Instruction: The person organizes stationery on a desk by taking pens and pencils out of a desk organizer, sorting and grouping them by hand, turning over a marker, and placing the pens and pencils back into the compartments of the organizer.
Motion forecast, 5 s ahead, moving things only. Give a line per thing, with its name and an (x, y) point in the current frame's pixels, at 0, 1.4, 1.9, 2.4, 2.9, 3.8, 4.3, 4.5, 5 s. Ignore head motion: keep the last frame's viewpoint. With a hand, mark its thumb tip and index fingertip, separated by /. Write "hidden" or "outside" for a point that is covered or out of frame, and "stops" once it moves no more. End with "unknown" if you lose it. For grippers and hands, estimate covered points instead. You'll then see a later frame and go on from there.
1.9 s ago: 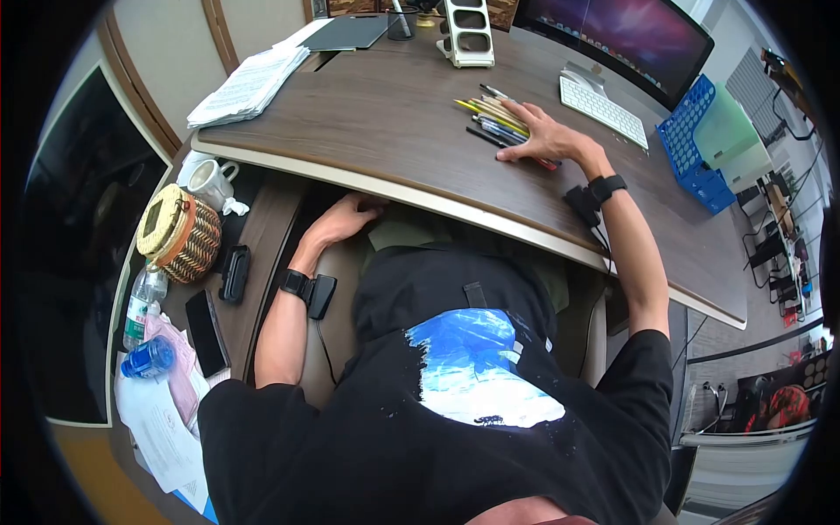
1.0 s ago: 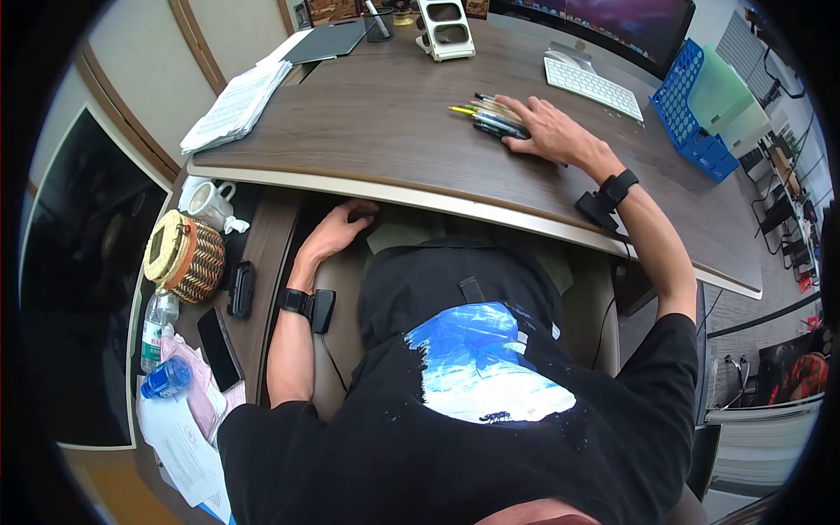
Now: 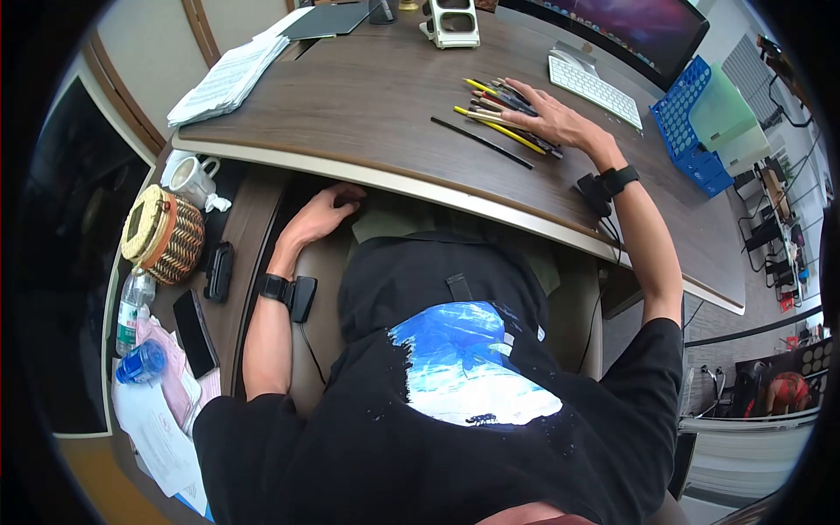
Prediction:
bunch of pens and pencils: (509, 115) (507, 109) (512, 110) (509, 108) (510, 119) (489, 112) (497, 119) (496, 119) (476, 122)
slim black pen: hidden hidden hidden hidden hidden (474, 128) (479, 158) (476, 160) (438, 149)
left hand: (353, 207)/(360, 195) (353, 207)/(362, 195) (354, 208)/(363, 196) (353, 209)/(361, 196) (352, 209)/(361, 196) (363, 211)/(368, 197) (430, 208)/(438, 198) (457, 184)/(461, 165) (441, 119)/(440, 105)
right hand: (506, 117)/(512, 85) (502, 111)/(498, 76) (514, 117)/(518, 79) (519, 139)/(520, 86) (524, 152)/(519, 103) (498, 143)/(513, 94) (541, 122)/(543, 100) (522, 114)/(527, 103) (507, 131)/(517, 114)

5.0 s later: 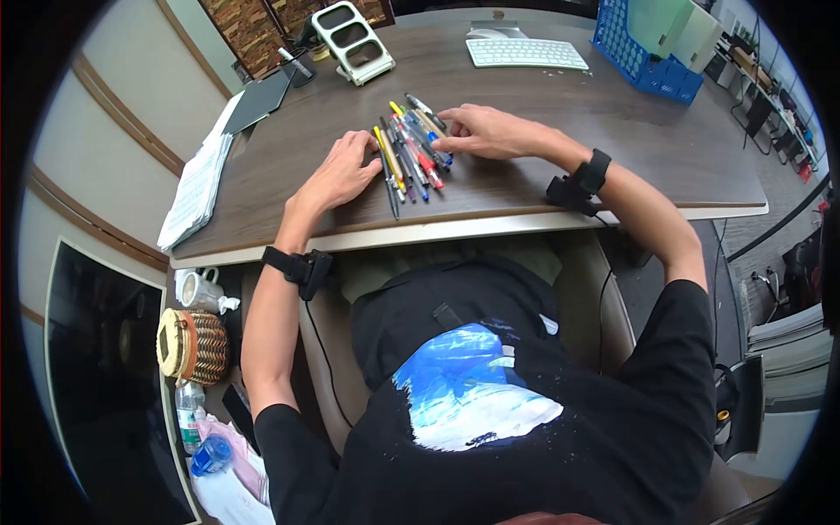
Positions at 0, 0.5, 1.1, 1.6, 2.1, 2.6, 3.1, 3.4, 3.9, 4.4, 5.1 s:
slim black pen: (390, 188) (356, 196) stops
slim blue pen: hidden hidden (431, 139) (431, 139) (425, 128) (489, 92) (470, 96) stops
blue-capped pen: hidden (428, 139) (428, 139) (428, 139) (428, 139) (428, 139) (424, 135) (427, 124) (475, 106) stops
black and clear pen: (424, 110) (418, 112) (418, 112) (418, 112) (418, 112) (418, 112) (418, 112) (418, 112) (418, 112) (429, 112) (442, 118)
left hand: (376, 162)/(372, 148) (333, 132)/(340, 124) (336, 138)/(343, 127) (315, 130)/(322, 119) stops
right hand: (434, 148)/(445, 123) (563, 192)/(577, 169) (589, 516)/(583, 519) (445, 150)/(469, 143) (447, 136)/(454, 130) (499, 91)/(510, 90) (435, 152)/(444, 143) (451, 132)/(451, 125) (470, 106)/(478, 104) (454, 125)/(456, 119) (438, 162)/(447, 152)

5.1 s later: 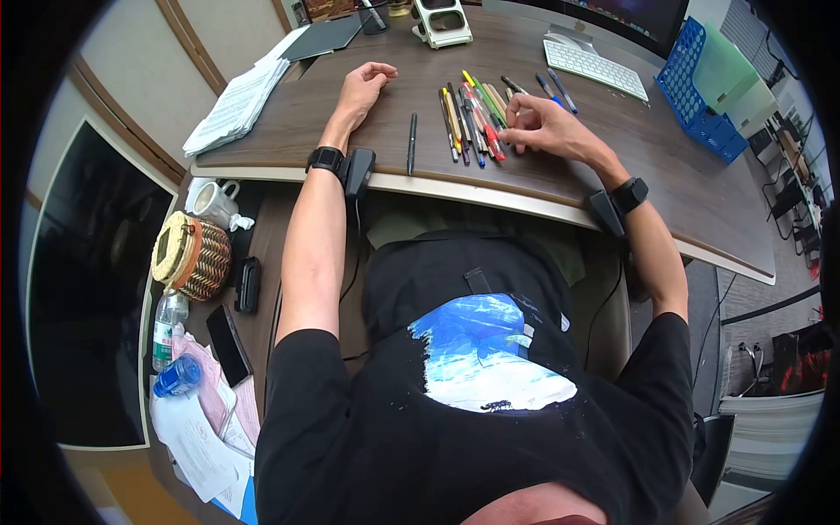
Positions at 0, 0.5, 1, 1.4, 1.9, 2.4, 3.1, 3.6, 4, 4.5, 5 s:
black and clear pen: (517, 89) (517, 89) (543, 86) (547, 84) (547, 84) (547, 84) (547, 84) (547, 84) (547, 84) (547, 84) hidden
clear gel pen: (493, 119) (535, 78) (553, 91) (553, 91) (553, 91) (553, 91) hidden hidden hidden hidden hidden
red gel pen: (488, 129) (488, 129) (488, 129) (489, 128) (524, 70) (550, 87) stops
red gel pen: hidden hidden hidden hidden (490, 123) (490, 123) (511, 81) (534, 91) (520, 93) (521, 89) (539, 87)
short wooden pencil: hidden (522, 107) (522, 107) (522, 107) (522, 107) (522, 107) (522, 107) (551, 118) (534, 115) stops
right hand: (505, 133)/(514, 128) (538, 98)/(540, 96) (546, 105)/(546, 97) (497, 152)/(505, 139) (536, 95)/(539, 92) (508, 126)/(503, 117) (541, 86)/(547, 85) (550, 104)/(558, 100) (534, 114)/(541, 109) (545, 108)/(544, 100) (544, 103)/(549, 99)

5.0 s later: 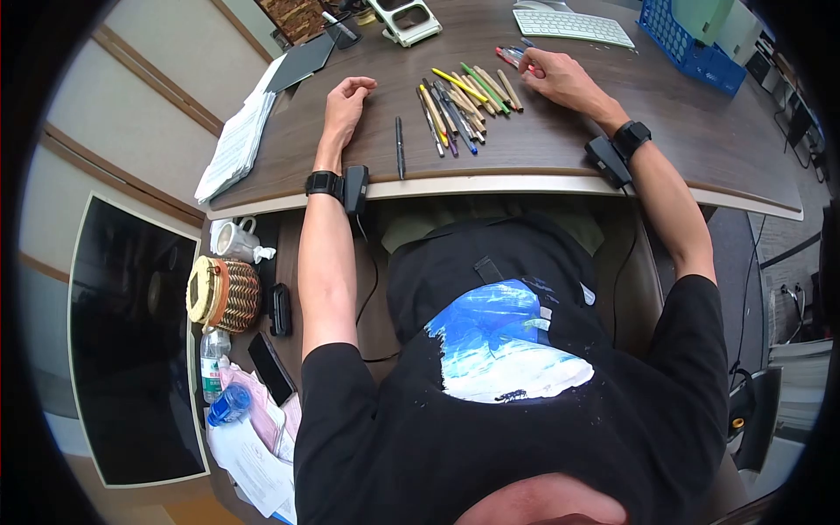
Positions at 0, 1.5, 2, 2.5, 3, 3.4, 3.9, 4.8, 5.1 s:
clear pen with blue tip: (461, 127) (461, 127) (467, 128) (475, 128) (487, 68) (518, 48) (519, 45) (509, 56) hidden
left hand: (366, 88)/(374, 82) (426, 115)/(421, 104) (461, 136)/(484, 126) (463, 131)/(486, 124) (468, 75)/(488, 59) (490, 44)/(502, 31) (512, 48)/(505, 32) (407, 106)/(410, 92) (478, 229)/(459, 203)
right hand: (522, 76)/(527, 70) (500, 100)/(498, 85) (501, 103)/(499, 88) (501, 98)/(498, 87) (490, 85)/(487, 71) (497, 64)/(502, 38) (501, 58)/(495, 38) (523, 67)/(516, 58) (509, 72)/(503, 64)

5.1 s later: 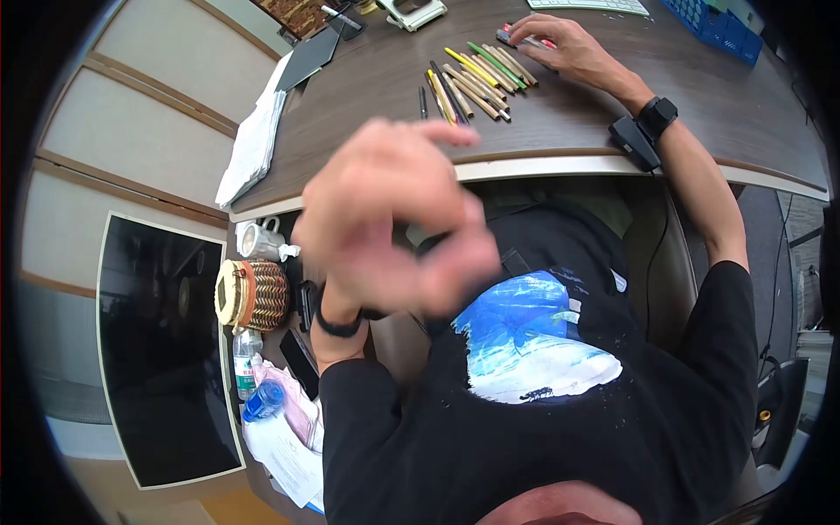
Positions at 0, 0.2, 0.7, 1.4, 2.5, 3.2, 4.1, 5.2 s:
yellow and green pencils: (484, 67) (484, 67) (483, 67) (467, 67) (454, 68) (460, 59) (474, 58) (472, 48)
left hand: (489, 233)/(464, 207) (478, 494)/(467, 425) (513, 513)/(496, 410) (422, 122)/(419, 111) (434, 128)/(446, 117) (425, 124)/(431, 116) (444, 128)/(450, 113) (447, 114)/(449, 100)
right hand: (521, 48)/(513, 40) (514, 66)/(516, 61) (519, 92)/(519, 77) (493, 76)/(488, 64) (495, 85)/(496, 74) (495, 87)/(497, 77) (504, 84)/(505, 72) (493, 42)/(492, 37)

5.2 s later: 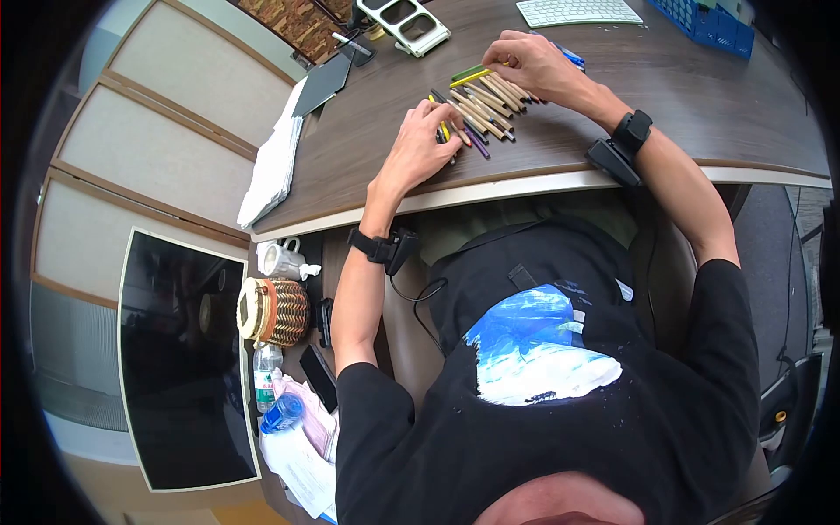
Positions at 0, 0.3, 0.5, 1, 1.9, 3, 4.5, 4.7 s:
yellow and green pencils: (474, 74) (479, 70) (479, 64) (479, 62) (480, 60) (471, 91) (479, 85) (480, 84)
red-tipped wooden pencil: (461, 134) (463, 138) (467, 140) (468, 137) (488, 103) hidden hidden hidden
left hand: (454, 138)/(456, 125) (455, 140)/(458, 132) (459, 141)/(464, 137) (460, 139)/(463, 133) (482, 108)/(486, 94) (471, 131)/(468, 122) (474, 128)/(470, 113) (476, 129)/(468, 110)
right hand: (493, 67)/(491, 61) (495, 58)/(499, 50) (494, 52)/(498, 44) (492, 49)/(495, 40) (495, 48)/(499, 38) (492, 110)/(497, 105) (494, 119)/(492, 98) (495, 115)/(492, 99)

